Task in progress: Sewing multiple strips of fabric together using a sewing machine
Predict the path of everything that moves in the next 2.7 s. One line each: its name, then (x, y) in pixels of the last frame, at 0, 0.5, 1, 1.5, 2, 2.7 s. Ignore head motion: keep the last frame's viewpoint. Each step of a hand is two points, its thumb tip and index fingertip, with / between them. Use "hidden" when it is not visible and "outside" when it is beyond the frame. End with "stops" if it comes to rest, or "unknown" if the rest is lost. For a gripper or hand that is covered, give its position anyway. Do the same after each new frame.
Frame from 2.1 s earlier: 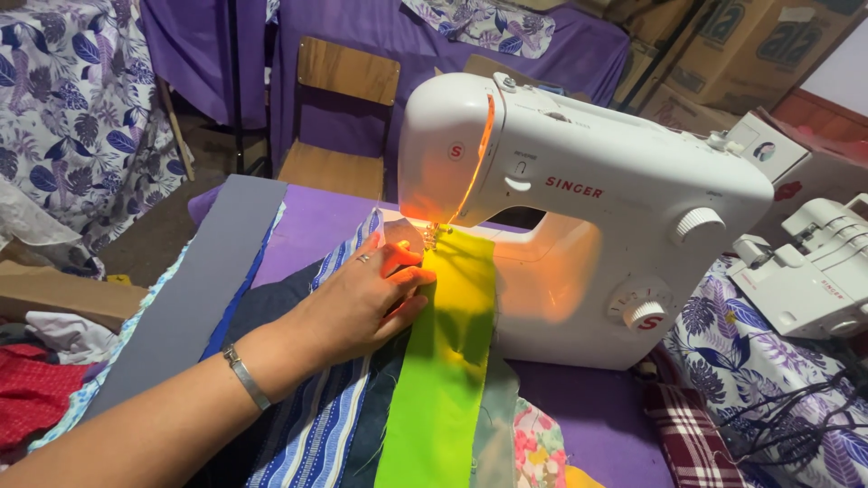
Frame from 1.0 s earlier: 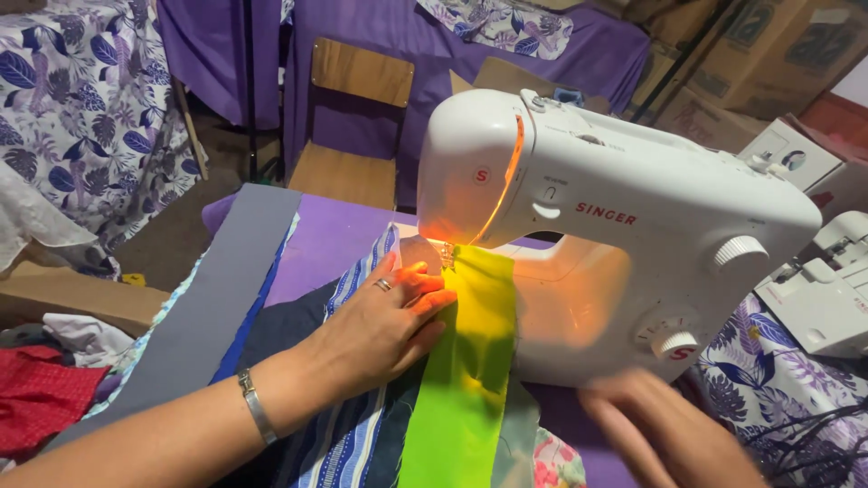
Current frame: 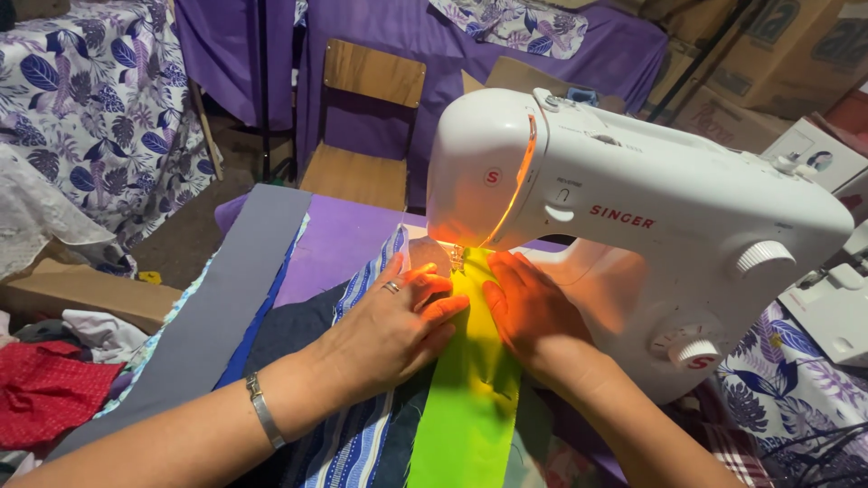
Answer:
patchwork panel of navy and striped fabric: (364, 401) (366, 403) (364, 402) (362, 402) (360, 407) (347, 386)
left hand: (456, 332)/(462, 303) (457, 331)/(464, 300) (457, 326)/(464, 297) (459, 320)/(465, 293) (447, 335)/(447, 303) (433, 429)/(431, 365)
right hand: (487, 292)/(492, 264) (486, 289)/(492, 262) (489, 282)/(489, 261) (494, 278)/(495, 260) (475, 318)/(477, 275) (476, 325)/(479, 279)

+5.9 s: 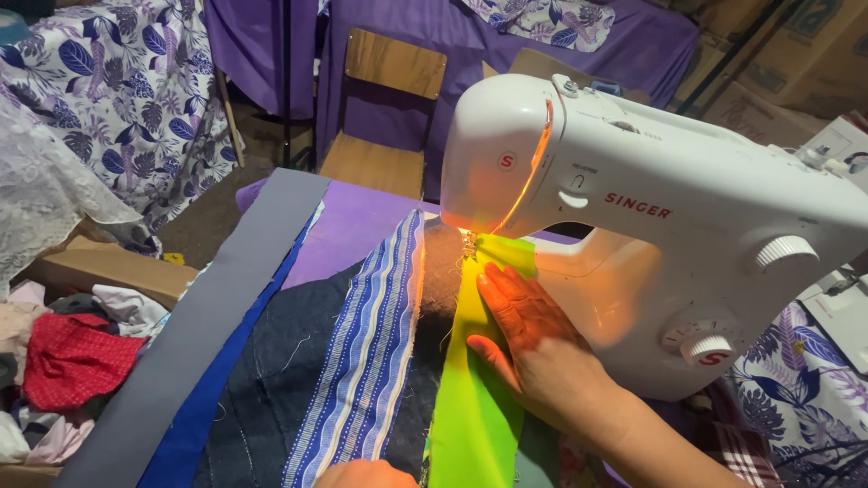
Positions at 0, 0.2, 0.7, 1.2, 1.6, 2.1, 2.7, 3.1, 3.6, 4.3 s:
right hand: (472, 345)/(482, 280) (472, 345)/(481, 281) (477, 345)/(482, 282) (527, 433)/(484, 397) (551, 451)/(516, 424) (528, 440)/(502, 422) (480, 468)/(470, 466) (486, 474)/(474, 468) (477, 481)/(471, 463) outside/(456, 473)

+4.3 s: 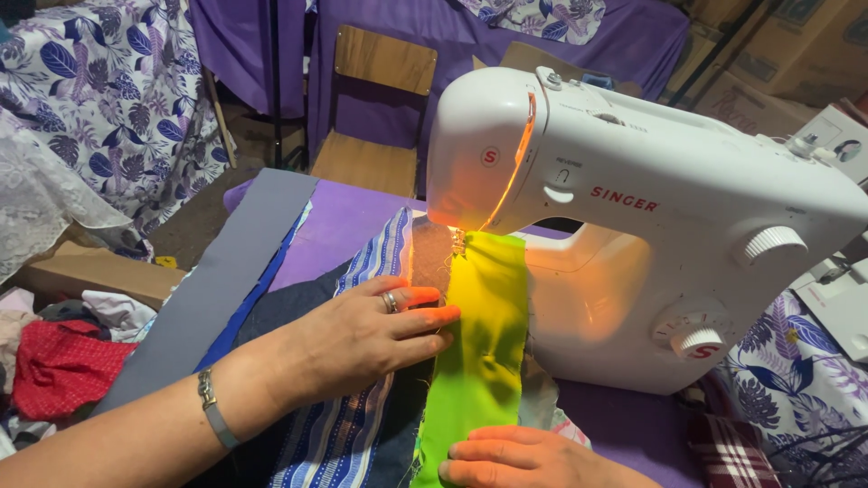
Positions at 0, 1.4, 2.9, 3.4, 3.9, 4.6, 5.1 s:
patchwork panel of navy and striped fabric: (353, 377) (354, 362) (355, 367) (357, 363) (359, 356) stops
left hand: (410, 341)/(443, 344) (452, 370)/(468, 322) (456, 361)/(471, 318) (450, 295)/(443, 264) (451, 270)/(455, 238) (442, 274)/(459, 232) (442, 272)/(455, 232)
right hand: outside/(450, 473) (474, 230)/(482, 189) (485, 305)/(484, 263) (477, 292)/(482, 260) stops

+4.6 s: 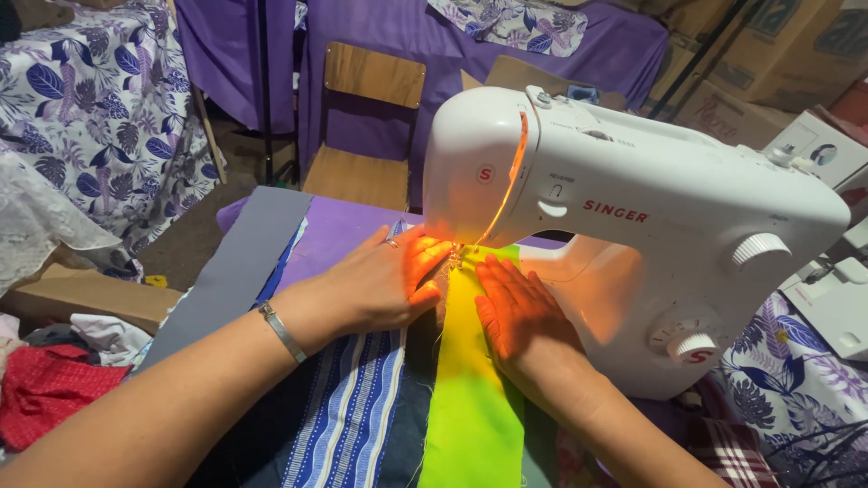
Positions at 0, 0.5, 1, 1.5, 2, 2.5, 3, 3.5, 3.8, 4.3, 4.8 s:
patchwork panel of navy and striped fabric: (358, 371) (359, 371) (359, 370) (360, 367) (360, 364) (361, 360) (361, 356) (362, 352) (364, 351) (363, 355) (365, 358)
left hand: (439, 288)/(453, 245) (438, 286)/(450, 246) (437, 283)/(444, 256) (435, 281)/(436, 261) (442, 274)/(431, 267) (442, 268)/(451, 249) (442, 261)/(454, 237) (447, 252)/(453, 238) (452, 250)/(450, 237) (438, 290)/(441, 258) (425, 307)/(431, 257)
right hand: (477, 304)/(481, 271) (478, 302)/(480, 270) (479, 299)/(479, 264) (479, 293)/(479, 262) (479, 286)/(477, 261) (478, 282)/(476, 260) (480, 276)/(476, 260) (483, 269)/(478, 258) (481, 265)/(480, 259) (482, 283)/(484, 261) (476, 330)/(473, 278)

